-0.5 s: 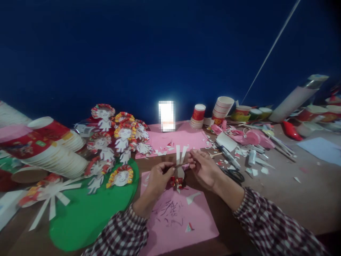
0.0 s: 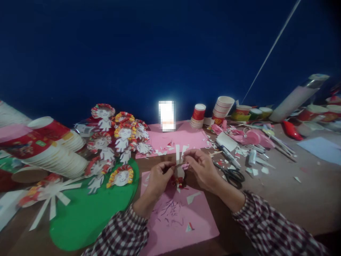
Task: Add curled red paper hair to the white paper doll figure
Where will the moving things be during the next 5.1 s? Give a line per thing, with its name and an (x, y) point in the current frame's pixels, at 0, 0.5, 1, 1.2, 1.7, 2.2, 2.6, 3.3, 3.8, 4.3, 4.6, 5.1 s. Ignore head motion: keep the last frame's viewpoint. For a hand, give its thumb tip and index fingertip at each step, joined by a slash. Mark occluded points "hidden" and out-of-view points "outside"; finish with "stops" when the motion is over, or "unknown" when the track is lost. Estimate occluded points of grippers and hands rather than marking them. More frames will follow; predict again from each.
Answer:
right hand: (187, 157)/(185, 155) (181, 168)/(177, 166) (180, 167)/(179, 166) stops

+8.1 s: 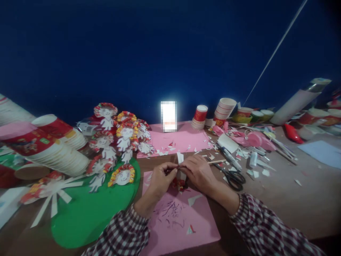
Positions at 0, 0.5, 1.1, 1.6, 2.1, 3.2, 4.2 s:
white paper doll with red curls: (181, 175) (181, 174) (181, 174) (181, 174) (181, 174) (180, 174) (177, 169)
left hand: (177, 170)/(179, 167) (177, 169)/(179, 167) (177, 170)/(178, 166) (177, 169)/(178, 167) (177, 169)/(178, 167) (176, 168)/(177, 166) (173, 163)/(171, 161)

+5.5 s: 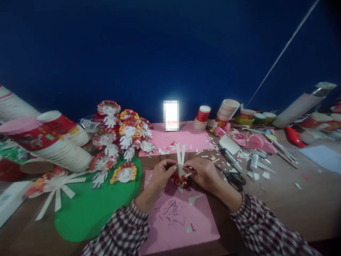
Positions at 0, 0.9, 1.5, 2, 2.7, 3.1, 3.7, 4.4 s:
white paper doll with red curls: (182, 171) (181, 172) (180, 175) (180, 178) (180, 181) (180, 183) (181, 189) (178, 195)
left hand: (178, 166)/(177, 164) (178, 165)/(174, 164) (173, 160)/(171, 158) (174, 161)/(172, 160) (174, 162)/(173, 161) (174, 162)/(173, 161) (177, 163)/(175, 162) (178, 165)/(178, 164)
right hand: (187, 168)/(185, 168) (187, 167)/(184, 168) (185, 172)/(184, 174) (183, 173)/(184, 175) (184, 176)/(183, 177) (184, 181)/(183, 178) (185, 170)/(185, 170) (185, 169)/(183, 169)

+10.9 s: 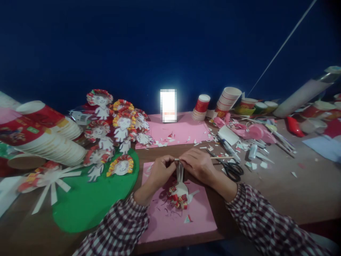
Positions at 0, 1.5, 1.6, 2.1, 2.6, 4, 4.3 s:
white paper doll with red curls: (181, 191) (182, 188) (182, 188) (181, 187) (181, 188) (181, 185) (182, 184)

